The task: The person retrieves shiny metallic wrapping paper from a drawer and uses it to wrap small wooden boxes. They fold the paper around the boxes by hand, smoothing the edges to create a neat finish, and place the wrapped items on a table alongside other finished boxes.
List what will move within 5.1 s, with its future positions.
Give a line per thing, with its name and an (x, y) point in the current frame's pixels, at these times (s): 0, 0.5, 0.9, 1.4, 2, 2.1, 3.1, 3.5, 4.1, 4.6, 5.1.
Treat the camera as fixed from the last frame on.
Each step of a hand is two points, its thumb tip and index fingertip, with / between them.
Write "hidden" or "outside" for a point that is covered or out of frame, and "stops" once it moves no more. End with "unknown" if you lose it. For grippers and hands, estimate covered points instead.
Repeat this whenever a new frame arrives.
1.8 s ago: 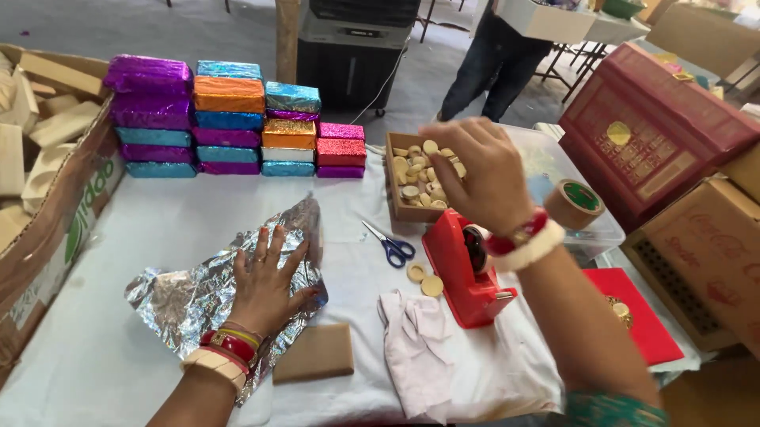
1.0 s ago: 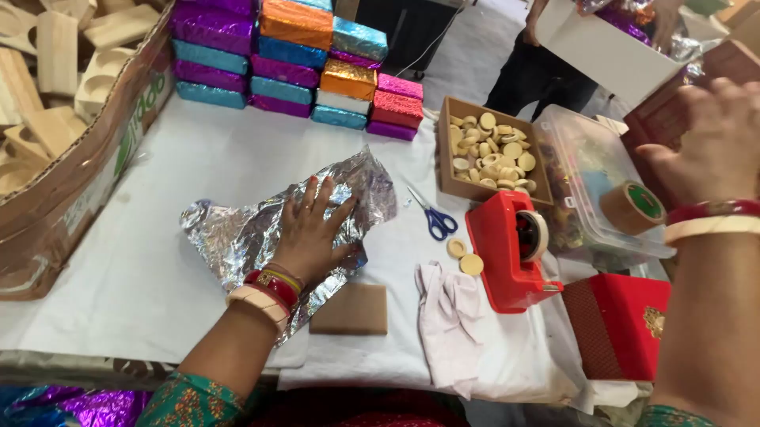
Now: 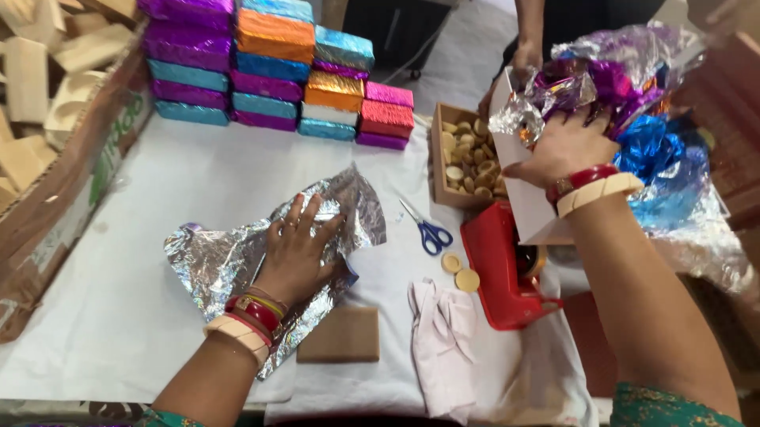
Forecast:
large blue and silver foil sheet: (279, 255) (274, 255) (264, 257) (26, 366) outside outside outside (132, 404) outside outside outside
white box of colourful foil sheets: (588, 152) (566, 196) (430, 325) (200, 374) outside outside outside outside stops
orange foil sheet: hidden hidden hidden (65, 273) outside outside hidden hidden outside outside outside
left hand: (342, 265)/(341, 216) (331, 258)/(328, 216) (296, 212)/(295, 211) (79, 362)/(54, 300) outside outside outside (184, 410)/(113, 380) outside outside outside
right hand: (501, 175)/(562, 104) (521, 191)/(543, 179) (445, 277)/(451, 270) outside outside outside outside (159, 412)/(123, 366) (238, 410)/(218, 397) outside outside

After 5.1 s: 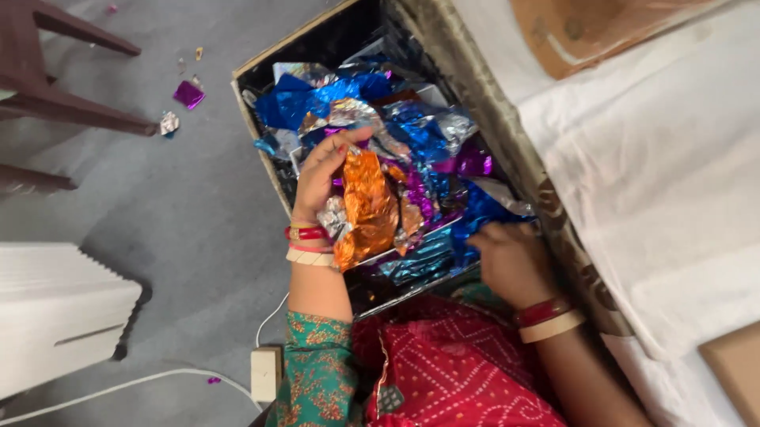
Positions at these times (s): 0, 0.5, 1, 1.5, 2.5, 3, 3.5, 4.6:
large blue and silver foil sheet: (489, 209) (484, 199) (508, 214) hidden hidden hidden hidden hidden
orange foil sheet: (368, 208) (359, 188) (344, 193) (306, 217) (313, 212) stops
small blue and silver foil sheet: hidden hidden hidden hidden (375, 176) (404, 181) (477, 203) (710, 363)
left hand: (343, 146)/(356, 148) (311, 133)/(323, 120) (276, 139)/(288, 130) (225, 173)/(232, 170) (335, 206)/(346, 206) (389, 220)/(372, 183) (394, 200)/(375, 151) (698, 402)/outside
right hand: (481, 253)/(473, 248) (464, 240)/(463, 233) (436, 228)/(427, 198) (450, 224)/(436, 198) (445, 239)/(431, 202) (425, 210)/(423, 205) (531, 188)/(503, 167) outside/(751, 277)

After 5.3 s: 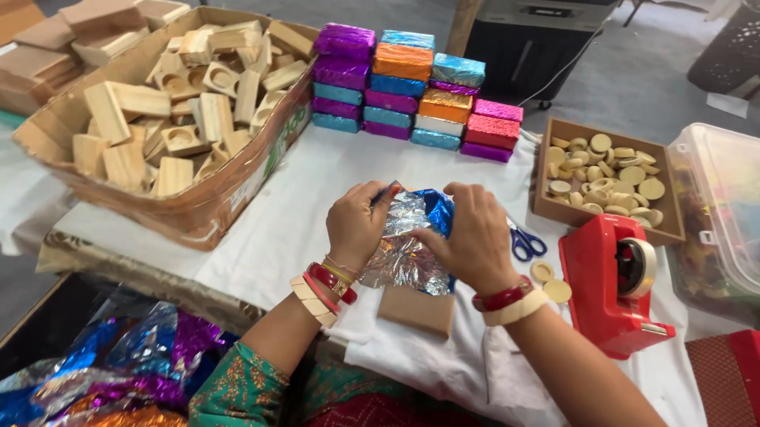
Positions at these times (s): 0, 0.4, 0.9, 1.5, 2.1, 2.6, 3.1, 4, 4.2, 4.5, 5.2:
small blue and silver foil sheet: (410, 240) (429, 208) (426, 217) (420, 226) (420, 218) (415, 220) (406, 222) (407, 229) (408, 233) (407, 232) (419, 239)
left hand: (397, 188)/(391, 191) (414, 169)/(410, 179) (406, 178)/(406, 185) (402, 182)/(398, 188) (378, 169)/(379, 171) (380, 172)/(379, 173) (389, 179)/(388, 178) (386, 180)/(383, 181) (385, 180)/(382, 181) (380, 179)/(377, 184) (424, 281)/(450, 224)
right hand: (418, 226)/(447, 193) (445, 192)/(462, 183) (462, 188)/(460, 186) (463, 193)/(464, 196) (481, 192)/(476, 197) (481, 191)/(480, 191) (436, 194)/(440, 188) (450, 194)/(450, 196) (453, 199)/(453, 199) (449, 201)/(449, 199) (480, 195)/(483, 190)

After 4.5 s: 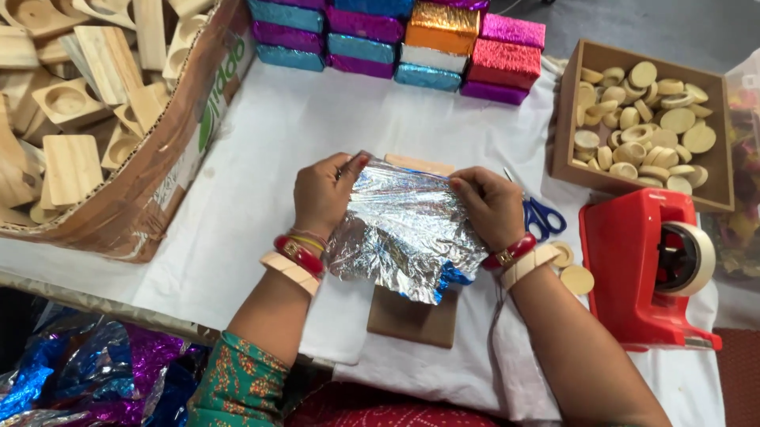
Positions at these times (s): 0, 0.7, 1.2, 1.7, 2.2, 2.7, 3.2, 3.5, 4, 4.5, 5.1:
small blue and silver foil sheet: (404, 229) (420, 239) (406, 232) (403, 229) (403, 239) (422, 244) (427, 240) (426, 235) (426, 230) (428, 236) (419, 236)
left hand: (364, 159)/(361, 162) (428, 286)/(458, 215) (433, 259)/(462, 234) (432, 258)/(447, 239) (431, 281)/(443, 238) (431, 299)/(459, 212) (426, 284)/(457, 212) (403, 244)/(418, 191) (432, 233)/(444, 208) (442, 275)/(452, 199) (420, 286)/(429, 196)
right hand: (456, 182)/(455, 177) (501, 181)/(505, 174) (448, 284)/(434, 271) (453, 293)/(445, 288) (448, 327)/(445, 298) (453, 289)/(448, 252) (422, 285)/(439, 220) (433, 287)/(447, 229) (433, 283)/(447, 226) (474, 242)/(491, 194) (454, 298)/(471, 217)

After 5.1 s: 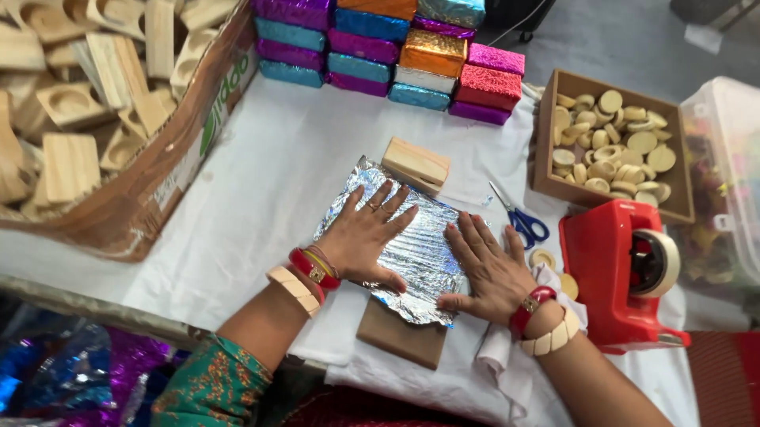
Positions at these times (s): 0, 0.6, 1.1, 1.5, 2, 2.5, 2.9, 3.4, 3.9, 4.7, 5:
small blue and silver foil sheet: (404, 243) (378, 238) (377, 238) (382, 237) (382, 233) (391, 233) (389, 235) (379, 231) (388, 234) (408, 238) (409, 240)
small pale wooden box: (416, 165) (416, 165) (416, 165) (416, 165) (416, 165) (416, 165) (414, 160) (406, 232) (411, 239) (406, 237) (410, 242)
left hand: (404, 291)/(414, 205) (404, 288)/(416, 207) (406, 284)/(419, 212) (409, 286)/(421, 209) (409, 283)/(422, 208) (411, 281)/(422, 207) (410, 282)/(420, 209) (404, 288)/(416, 211) (384, 213)/(393, 173) (386, 211)/(390, 196) (391, 267)/(399, 210)
right hand: (436, 303)/(453, 227) (443, 275)/(430, 258) (425, 289)/(408, 281) (466, 266)/(462, 261) (476, 276)/(459, 272) (449, 186)/(457, 162) (420, 182)/(425, 148) (420, 256)/(418, 216) (422, 265)/(431, 226) (416, 270)/(422, 219) (444, 253)/(416, 220)

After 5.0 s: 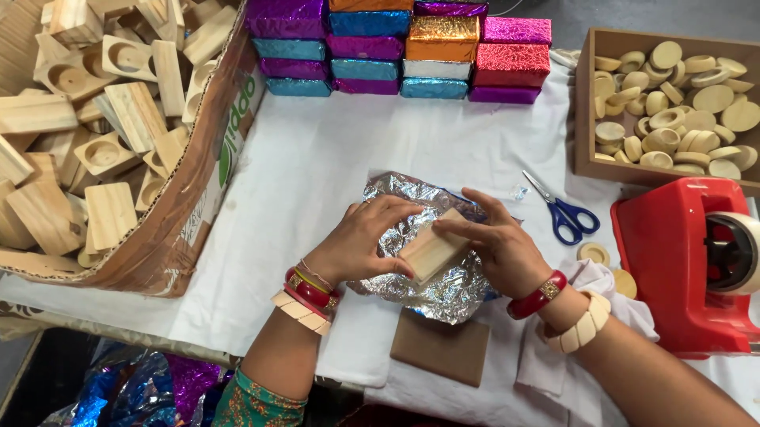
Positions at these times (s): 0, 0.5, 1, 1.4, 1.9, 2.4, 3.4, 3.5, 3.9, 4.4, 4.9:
small blue and silver foil sheet: (425, 247) (425, 247) (423, 259) (432, 260) (434, 264) (431, 250) (428, 264) (423, 267) (426, 267) (438, 269) (455, 259)
small pale wooden box: (435, 247) (436, 258) (432, 258) (432, 256) (435, 265) (432, 248) (428, 250) (425, 249) (429, 246) (439, 245) (452, 239)
left hand: (415, 278)/(418, 215) (418, 271)/(410, 251) (367, 221)/(345, 225) (383, 220)/(366, 222) (399, 243)/(391, 197) (390, 231)/(399, 203) (402, 257)/(404, 183) (399, 255)/(408, 188) (402, 260)/(405, 250) (410, 264)/(400, 268) (419, 254)/(438, 244)
right hand: (476, 253)/(439, 223) (464, 251)/(469, 204) (458, 256)/(439, 239) (457, 264)/(412, 253) (463, 277)/(425, 243) (457, 262)/(438, 217) (467, 268)/(473, 194) (446, 279)/(449, 202) (464, 266)/(453, 255) (483, 281)/(460, 267) (497, 266)/(476, 250)

